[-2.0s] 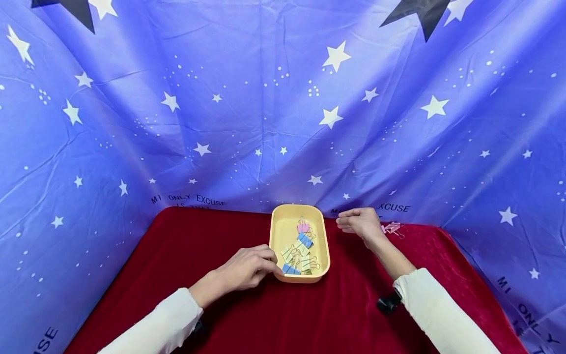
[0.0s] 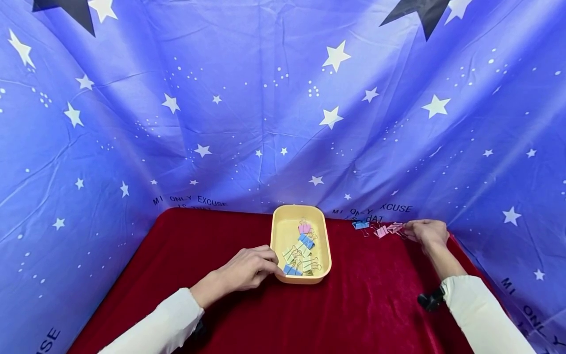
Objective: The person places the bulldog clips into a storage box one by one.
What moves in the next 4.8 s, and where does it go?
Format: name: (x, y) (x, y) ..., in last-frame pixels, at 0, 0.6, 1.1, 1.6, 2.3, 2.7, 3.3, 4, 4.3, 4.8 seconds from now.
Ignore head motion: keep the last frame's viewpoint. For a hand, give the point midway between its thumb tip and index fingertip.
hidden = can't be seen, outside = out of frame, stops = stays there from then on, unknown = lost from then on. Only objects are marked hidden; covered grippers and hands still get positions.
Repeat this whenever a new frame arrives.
pink bulldog clip: (394, 228) (394, 228) (398, 228) (401, 223) (380, 217) (360, 215) (333, 216) (305, 221) (298, 226) (293, 227)
right hand: (416, 226) (414, 226) (420, 227) (425, 227) (403, 223) (381, 216) (355, 214) (323, 217) (314, 220) (306, 221)

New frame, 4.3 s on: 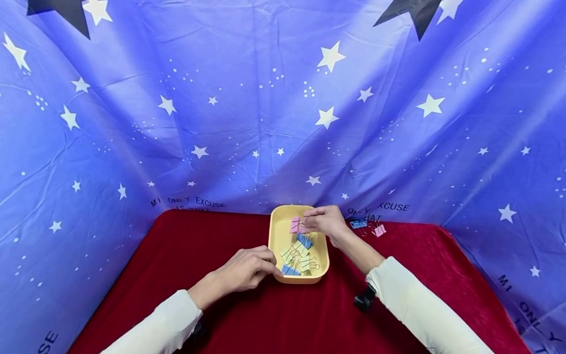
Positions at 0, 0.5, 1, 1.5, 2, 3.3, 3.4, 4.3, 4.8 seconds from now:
pink bulldog clip: (295, 226) (291, 227) (290, 237) stops
blue bulldog clip: (359, 224) (359, 224) (359, 224) hidden hidden (356, 224) (356, 225) (350, 231) (336, 219)
right hand: (311, 220) (304, 221) (318, 222) (339, 223) (361, 224) (370, 223) (371, 224) (367, 228) (355, 217)

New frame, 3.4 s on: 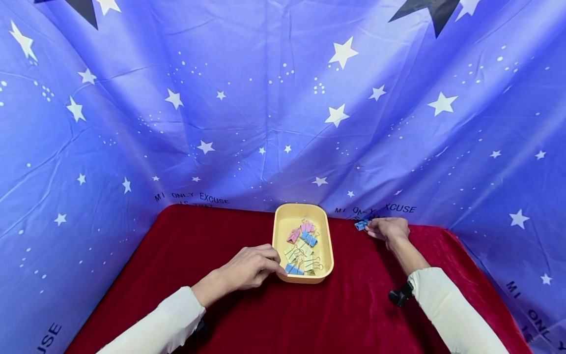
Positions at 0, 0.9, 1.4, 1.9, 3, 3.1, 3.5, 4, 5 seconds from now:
blue bulldog clip: (362, 225) (356, 232) (342, 219) (323, 214) (297, 216) (295, 216) (290, 224) stops
right hand: (377, 224) (373, 229) (361, 218) (342, 210) (313, 209) (311, 210) (315, 213) (328, 214) (366, 218)

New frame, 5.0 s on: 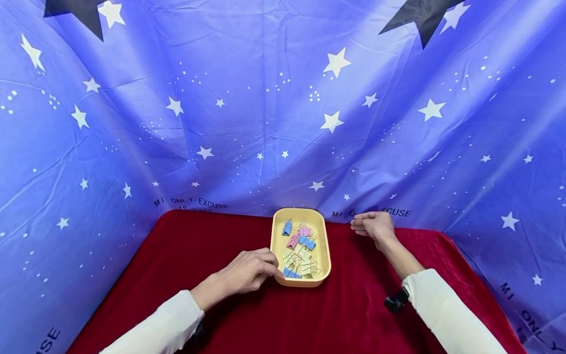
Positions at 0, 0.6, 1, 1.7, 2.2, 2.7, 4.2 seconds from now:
pink bulldog clip: (381, 235) (381, 235) (381, 235) (379, 236) (384, 241) (385, 246) hidden
right hand: (362, 222) (382, 224) (389, 223) (385, 223) (393, 228) (400, 236) unknown

